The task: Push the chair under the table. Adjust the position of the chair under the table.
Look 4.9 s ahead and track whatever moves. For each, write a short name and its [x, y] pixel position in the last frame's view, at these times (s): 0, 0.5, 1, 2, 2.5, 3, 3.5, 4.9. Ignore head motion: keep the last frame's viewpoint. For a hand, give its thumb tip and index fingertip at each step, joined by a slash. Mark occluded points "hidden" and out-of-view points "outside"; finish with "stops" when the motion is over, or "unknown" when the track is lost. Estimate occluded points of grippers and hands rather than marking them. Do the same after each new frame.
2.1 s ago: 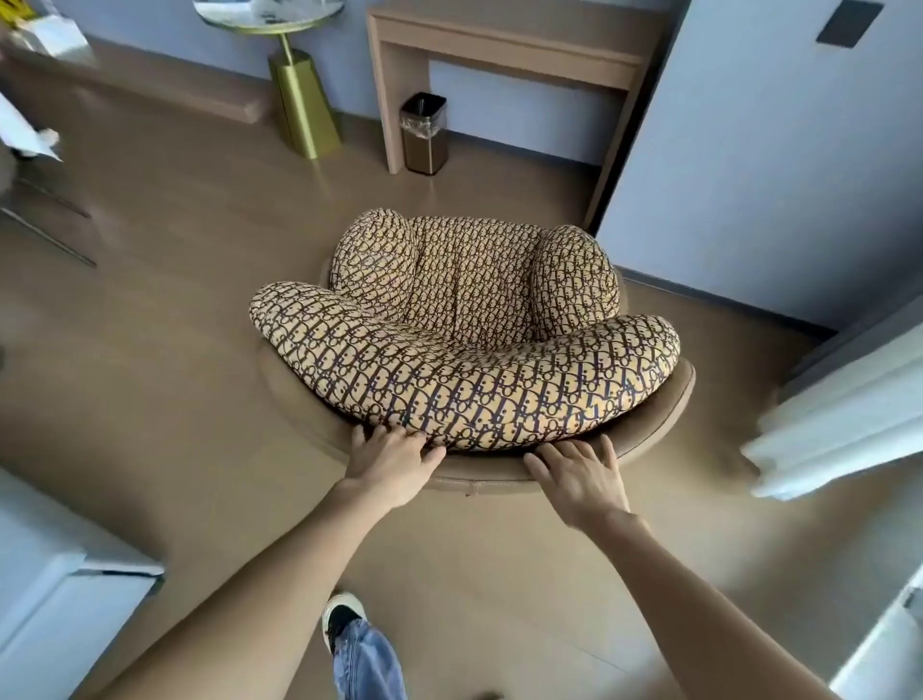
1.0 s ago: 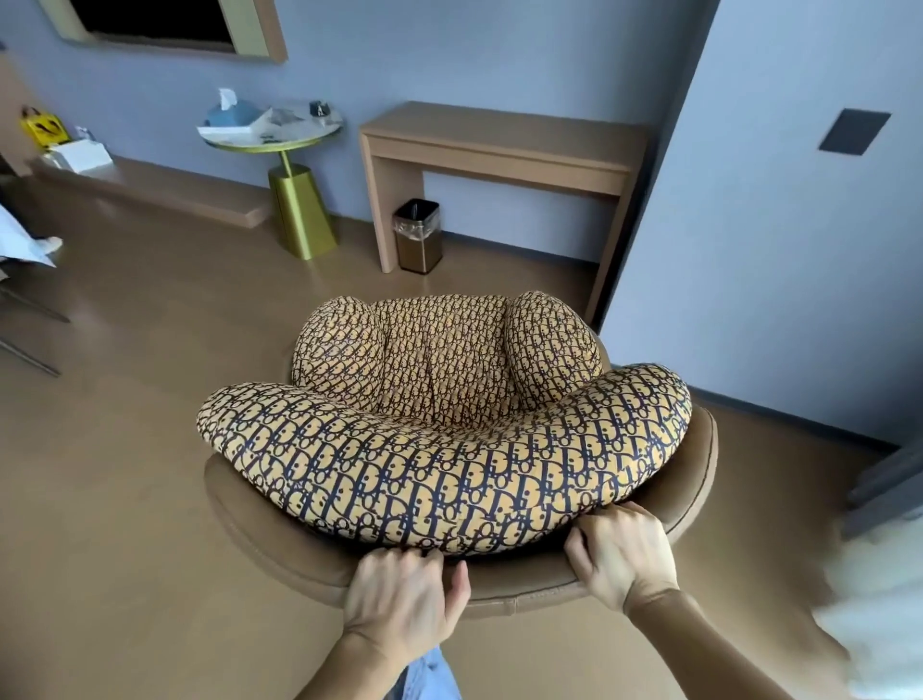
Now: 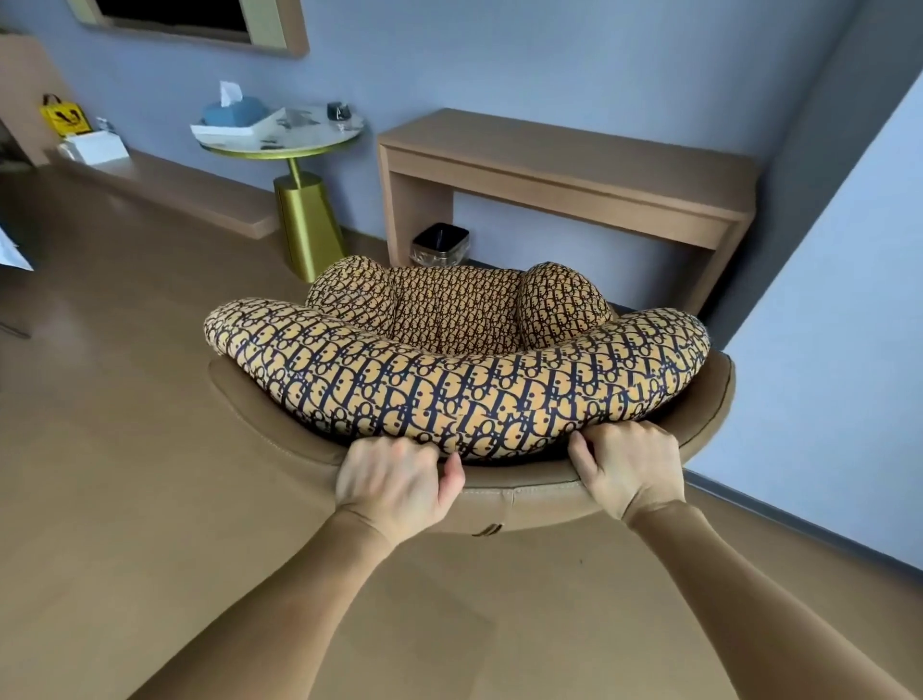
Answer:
patterned cushioned armchair: [464, 378] [470, 329] [473, 333] [442, 322] [428, 314] [428, 314] [428, 314] [449, 350]
left hand: [455, 448]/[414, 477] [459, 350]/[427, 378] [451, 360]/[421, 389] [392, 372]/[390, 360] [105, 223]/[123, 145] [92, 166]/[109, 115] [188, 147]/[208, 108] [325, 268]/[345, 249]
right hand: [577, 431]/[604, 461] [555, 344]/[578, 371] [551, 371]/[564, 391] [472, 378]/[509, 362] [194, 274]/[269, 226] [156, 225]/[217, 194] [218, 225]/[276, 199] [314, 285]/[339, 275]

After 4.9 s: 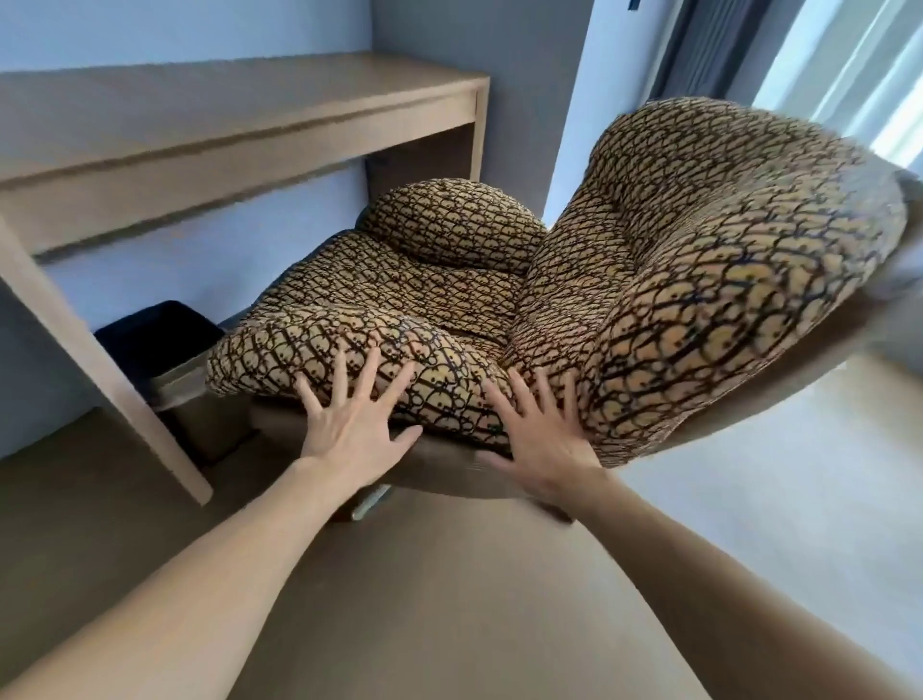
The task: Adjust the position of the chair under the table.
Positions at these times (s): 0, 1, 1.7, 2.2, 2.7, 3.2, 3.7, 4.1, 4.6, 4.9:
patterned cushioned armchair: [555, 318] [530, 295] [532, 271] stops
left hand: [422, 419]/[409, 354] [421, 354]/[409, 314] [422, 310]/[412, 276] [425, 377]/[420, 334] [422, 294]/[407, 211] [650, 60]/outside outside [778, 61]/[720, 34] [770, 96]/[713, 79] [817, 144]/[786, 106]
right hand: [475, 444]/[490, 373] [444, 419]/[465, 346] [442, 367]/[463, 307] [451, 377]/[447, 325] [592, 222]/[624, 181] [725, 112]/[707, 114] outside/[883, 27] [829, 110]/[776, 70] [800, 134]/[739, 88] [793, 141]/[747, 101]

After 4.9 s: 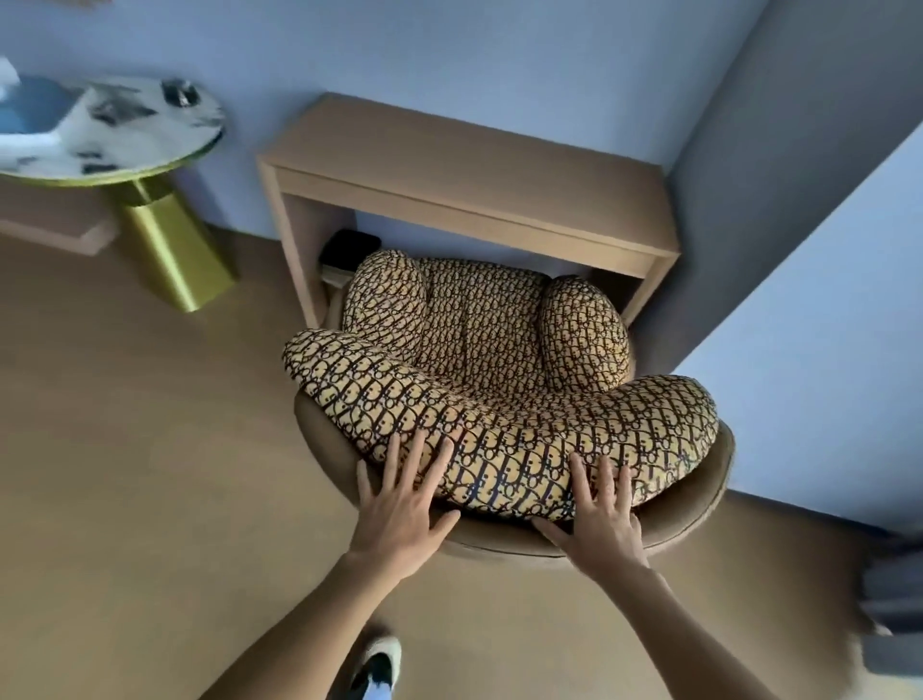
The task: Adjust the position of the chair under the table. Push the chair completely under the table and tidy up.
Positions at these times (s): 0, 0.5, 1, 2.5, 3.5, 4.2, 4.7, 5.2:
patterned cushioned armchair: [498, 408] [481, 403] [481, 404] [466, 379] [463, 402] [461, 355] [448, 339] [417, 335]
left hand: [459, 507]/[444, 440] [441, 466]/[416, 416] [444, 452]/[420, 404] [340, 450]/[354, 441] [357, 489]/[393, 485] [369, 404]/[399, 401] [369, 427]/[368, 393] [294, 410]/[338, 331]
right hand: [531, 515]/[580, 449] [533, 513]/[553, 457] [543, 493]/[557, 444] [504, 510]/[491, 487] [542, 527]/[532, 502] [520, 456]/[521, 431] [474, 433]/[490, 400] [509, 340]/[535, 277]

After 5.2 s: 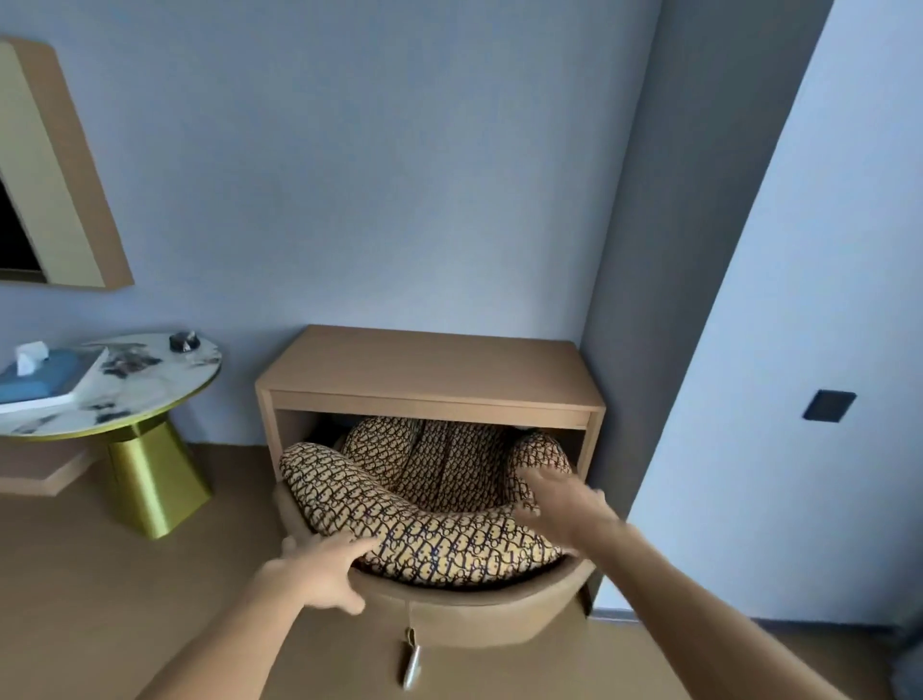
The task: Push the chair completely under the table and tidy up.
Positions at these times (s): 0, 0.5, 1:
left hand: [361, 598]/[381, 526] [398, 617]/[408, 574] [396, 603]/[390, 557]
right hand: [507, 510]/[512, 463] [465, 591]/[478, 549] [488, 601]/[514, 544]

